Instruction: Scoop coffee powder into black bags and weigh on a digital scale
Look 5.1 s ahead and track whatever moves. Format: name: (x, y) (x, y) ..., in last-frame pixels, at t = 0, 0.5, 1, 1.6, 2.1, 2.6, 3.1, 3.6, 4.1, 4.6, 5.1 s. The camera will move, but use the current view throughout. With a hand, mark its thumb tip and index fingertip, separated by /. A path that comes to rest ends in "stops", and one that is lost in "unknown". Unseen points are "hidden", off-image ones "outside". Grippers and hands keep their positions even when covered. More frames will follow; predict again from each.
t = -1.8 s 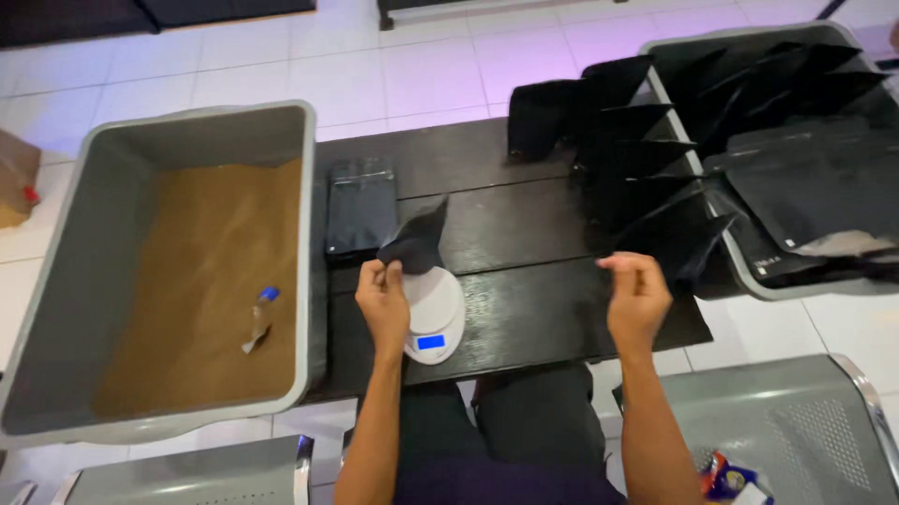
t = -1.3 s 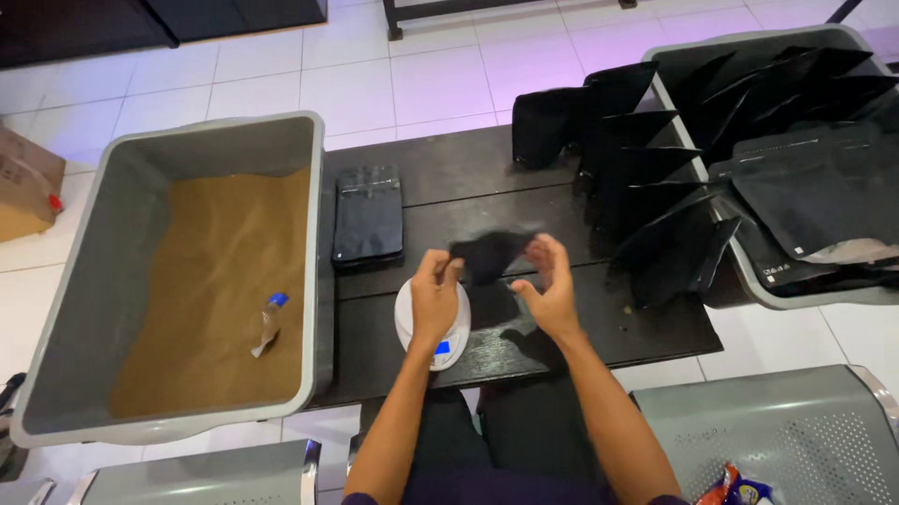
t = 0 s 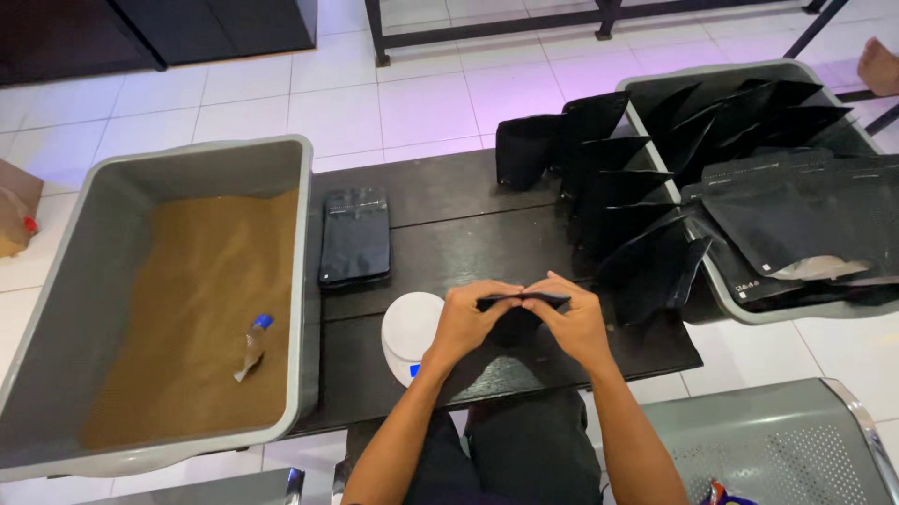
black stand-up pouch: (518, 311) (520, 313) (509, 298) (543, 168) (531, 183) stops
black stand-up pouch: (355, 236) (355, 236) (355, 236) (355, 236) (355, 236) (355, 228) (336, 233) (459, 234) (440, 257) (442, 265) (447, 260)
left hand: (518, 299)/(521, 293) (505, 307)/(514, 295) (492, 289)/(493, 287) (530, 159)/(526, 162) (510, 194)/(489, 158) (394, 261)/(369, 250) (366, 243)/(369, 237) (443, 300)/(413, 278) (464, 317)/(445, 279) (468, 311)/(455, 277) (468, 315)/(457, 281)
right hand: (523, 300)/(526, 297) (541, 299)/(535, 298) (521, 316)/(548, 276) (499, 272)/(511, 245) (502, 270)/(509, 244) (504, 269)/(511, 246) (508, 265)/(513, 238) (504, 274)/(498, 266) (453, 343)/(452, 290) (467, 325)/(466, 284) (470, 325)/(467, 287)

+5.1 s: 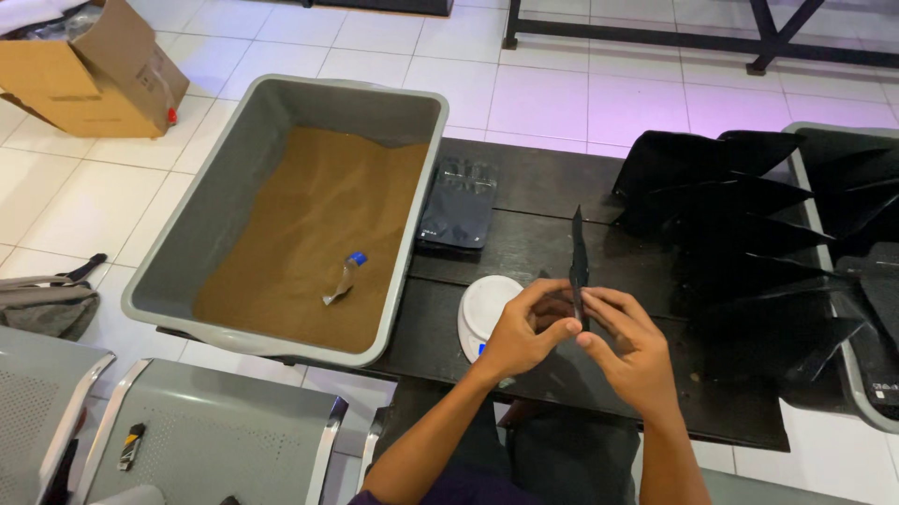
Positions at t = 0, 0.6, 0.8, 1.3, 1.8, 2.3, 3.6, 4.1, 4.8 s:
black stand-up pouch: (579, 262) (542, 284) (585, 284) (592, 312) (601, 294) (610, 312) (615, 337) (612, 322) (328, 222)
left hand: (578, 323)/(572, 285) (583, 319)/(575, 323) (583, 323)/(577, 328) (628, 370)/(612, 358) (545, 259)/(534, 241) (537, 270)/(535, 273) (533, 292)/(529, 298) (579, 355)/(581, 292) (387, 254)/(289, 198)
right hand: (578, 333)/(584, 295) (614, 308)/(611, 306) (639, 313)/(641, 331) (615, 313)/(607, 308) (633, 356)/(650, 374) (639, 359)/(644, 365) (644, 358)/(657, 336) (632, 366)/(642, 329) (443, 224)/(425, 204)

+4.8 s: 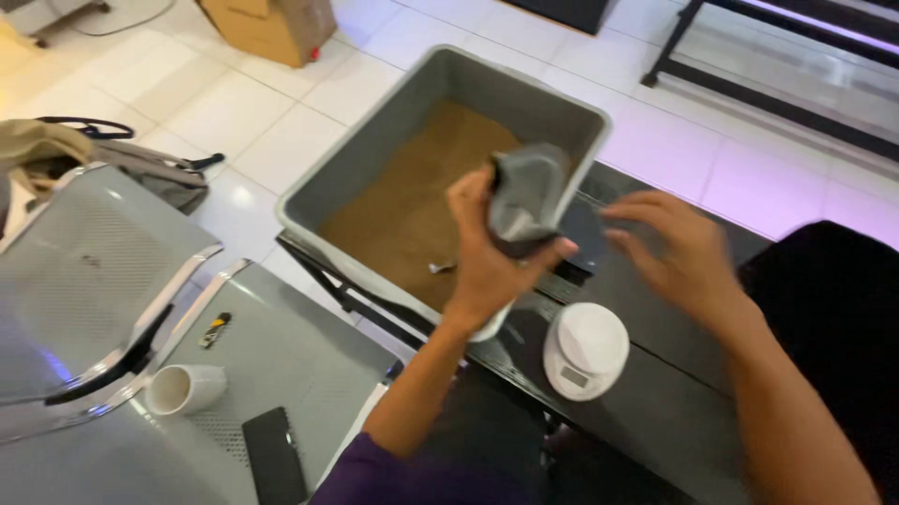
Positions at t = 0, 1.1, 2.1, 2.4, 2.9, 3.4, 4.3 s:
black stand-up pouch: (525, 201) (404, 182) (385, 161) (387, 160) (418, 178) (415, 180) (388, 157)
cut plastic bottle scoop with blue cap: (445, 265) (509, 178) (459, 226) (449, 249) (507, 151) (444, 138) (443, 233)
left hand: (570, 249)/(496, 167) (429, 212)/(389, 147) (410, 185)/(353, 140) (414, 184)/(356, 139) (433, 209)/(395, 149) (432, 209)/(395, 153) (415, 179)/(359, 134)
right hand: (610, 238)/(605, 214) (534, 190)/(522, 171) (476, 200)/(475, 208) (437, 268)/(440, 252) (532, 167)/(519, 145) (484, 142)/(463, 132) (442, 248)/(440, 238)

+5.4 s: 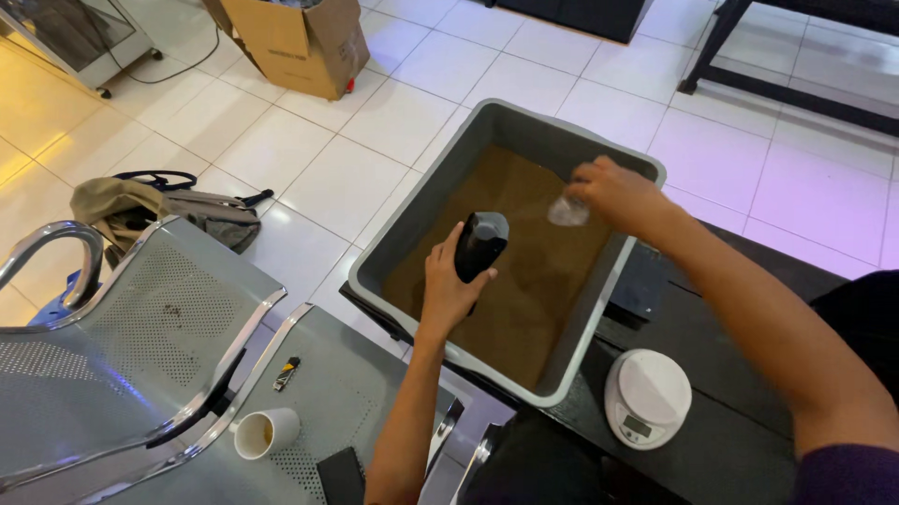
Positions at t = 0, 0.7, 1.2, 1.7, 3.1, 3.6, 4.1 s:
black stand-up pouch: (479, 248) (474, 249) (487, 259) (473, 260) (469, 265) (465, 253) (536, 249)
cut plastic bottle scoop with blue cap: (570, 208) (534, 300) (543, 205) (536, 185) (497, 224) (521, 290) (518, 311)
left hand: (496, 274)/(459, 222) (491, 274)/(455, 227) (498, 287)/(474, 231) (488, 275)/(462, 229) (488, 277)/(462, 231) (486, 260)/(448, 219) (566, 263)/(519, 219)
right hand: (595, 196)/(575, 195) (557, 311)/(556, 300) (564, 214)/(544, 187) (561, 189)/(544, 169) (522, 228)/(495, 218) (533, 292)/(525, 261) (536, 304)/(547, 273)

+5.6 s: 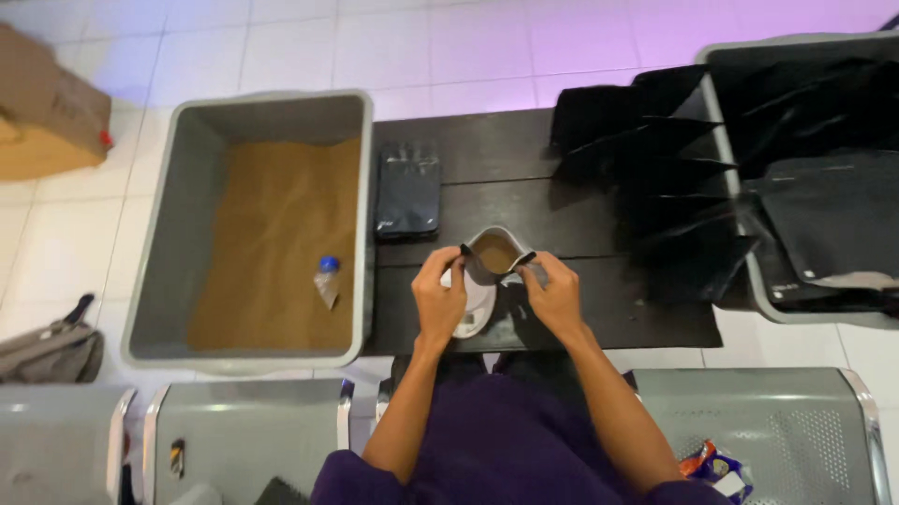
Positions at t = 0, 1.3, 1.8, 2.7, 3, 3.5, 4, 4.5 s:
black stand-up pouch: (494, 258) (460, 275) (388, 257) (399, 263) (456, 274) (461, 278) (461, 278) (451, 262)
left hand: (457, 258)/(462, 253) (434, 278)/(434, 265) (384, 276)/(389, 267) (388, 282)/(385, 271) (424, 279)/(430, 268) (386, 285)/(394, 273) (406, 288)/(403, 270) (425, 274)/(426, 268)
right hand: (516, 266)/(521, 264) (482, 282)/(485, 280) (422, 299)/(433, 252) (444, 277)/(443, 268) (479, 284)/(483, 281) (502, 286)/(497, 274) (503, 289)/(499, 278) (483, 278)/(484, 278)

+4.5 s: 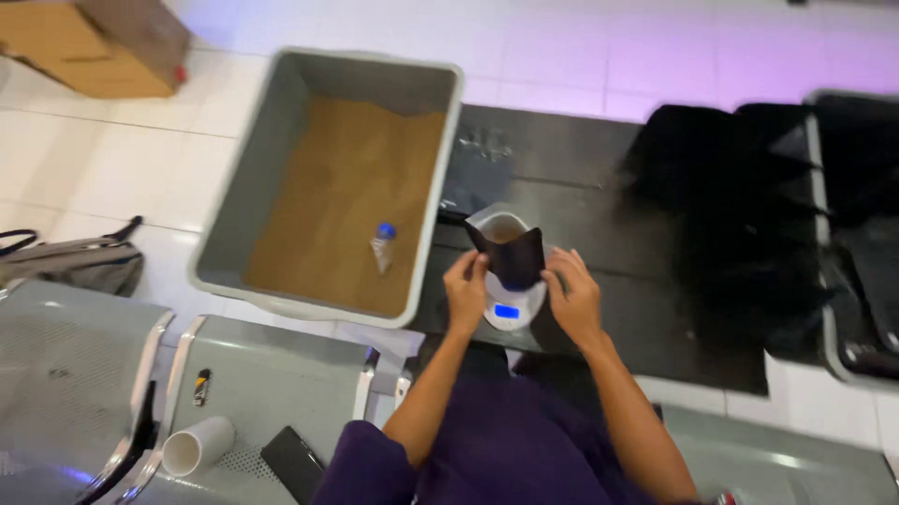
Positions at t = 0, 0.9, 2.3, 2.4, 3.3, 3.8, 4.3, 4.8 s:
black stand-up pouch: (510, 250) (437, 221) (515, 268) (515, 268) (471, 218) (432, 220) (452, 214) (529, 260)
left hand: (480, 256)/(483, 250) (442, 243)/(441, 231) (444, 267)/(444, 248) (451, 267)/(449, 248) (458, 237)/(462, 231) (446, 235)/(446, 231) (449, 237)/(444, 223) (490, 265)/(497, 251)
right hand: (542, 271)/(543, 270) (474, 250)/(484, 204) (553, 288)/(554, 271) (551, 290)/(554, 274) (500, 270)/(521, 223) (473, 245)/(479, 197) (494, 254)/(514, 211) (517, 296)/(538, 261)

